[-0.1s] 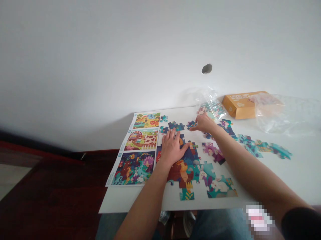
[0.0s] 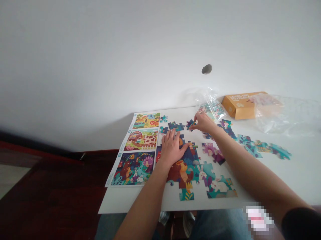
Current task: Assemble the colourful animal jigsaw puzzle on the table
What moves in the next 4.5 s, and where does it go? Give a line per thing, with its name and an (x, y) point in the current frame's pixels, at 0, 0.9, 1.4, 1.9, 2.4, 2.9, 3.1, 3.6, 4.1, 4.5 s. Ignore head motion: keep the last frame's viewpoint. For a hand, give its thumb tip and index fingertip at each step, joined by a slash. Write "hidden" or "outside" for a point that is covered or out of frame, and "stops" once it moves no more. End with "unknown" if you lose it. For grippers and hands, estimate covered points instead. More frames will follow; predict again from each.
blue puzzle piece with orange and teal pattern: (207, 135) (213, 133) (212, 130) (197, 133) (193, 133) (194, 133) (195, 133) (196, 133) (197, 132) (195, 128)
dark navy and teal puzzle piece: (191, 124) (208, 132) (206, 128) hidden hidden hidden hidden hidden hidden hidden
left hand: (188, 143)/(180, 132) (181, 135)/(181, 133) (182, 136)/(181, 132) (181, 136)/(181, 132) (180, 134)/(178, 130) (180, 133)/(178, 130) (180, 134)/(178, 130) (184, 137)/(181, 134) stops
right hand: (191, 127)/(195, 120) (209, 136)/(214, 132) (211, 128)/(215, 128) (198, 130)/(196, 129) (197, 130)/(200, 129) (197, 130)/(200, 130) (197, 129)/(200, 129) (198, 129)/(198, 129) (199, 129)/(197, 127) (198, 130)/(198, 126)

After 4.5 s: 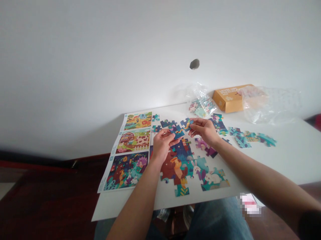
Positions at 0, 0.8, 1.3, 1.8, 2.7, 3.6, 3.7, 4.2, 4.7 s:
blue puzzle piece with yellow streak: (178, 132) (177, 132) (177, 134) (176, 137) (176, 136) (171, 134) (171, 134) (169, 125) (172, 127)
blue puzzle piece with orange and teal pattern: (187, 125) (186, 126) (185, 129) (184, 132) (183, 133) (168, 124) (168, 123) (179, 129) (180, 129)
left hand: (177, 133)/(172, 132) (177, 134)/(171, 133) (178, 137)/(174, 131) (177, 138)/(175, 133) (177, 133)/(176, 132) (170, 130)/(167, 132) (170, 130)/(167, 132) (176, 132)/(173, 134) (181, 135)/(179, 135)
right hand: (189, 126)/(189, 123) (188, 127)/(189, 123) (187, 130)/(188, 126) (185, 132)/(186, 128) (180, 138)/(183, 137) (196, 126)/(197, 130) (198, 125)/(198, 128) (183, 131)/(184, 133) (183, 130)/(183, 132)

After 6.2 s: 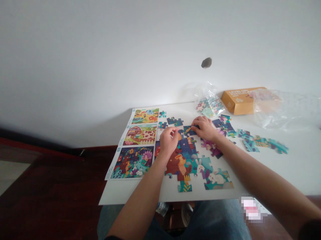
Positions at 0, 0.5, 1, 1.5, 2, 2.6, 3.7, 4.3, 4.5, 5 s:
right hand: (192, 127)/(191, 127) (192, 127)/(191, 128) (191, 126)/(191, 128) (191, 127)/(190, 128) (190, 127)/(190, 127) (191, 128)/(190, 127) (188, 132)/(188, 128) (186, 134)/(188, 128) stops

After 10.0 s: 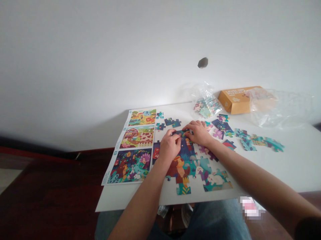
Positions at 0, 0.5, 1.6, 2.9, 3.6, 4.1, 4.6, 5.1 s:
left hand: (179, 137)/(181, 137) (180, 137)/(182, 138) (176, 135)/(178, 131) (177, 132)/(178, 130) (177, 132)/(178, 130) (178, 133)/(179, 131) (181, 135)/(182, 133) (182, 137)/(183, 131)

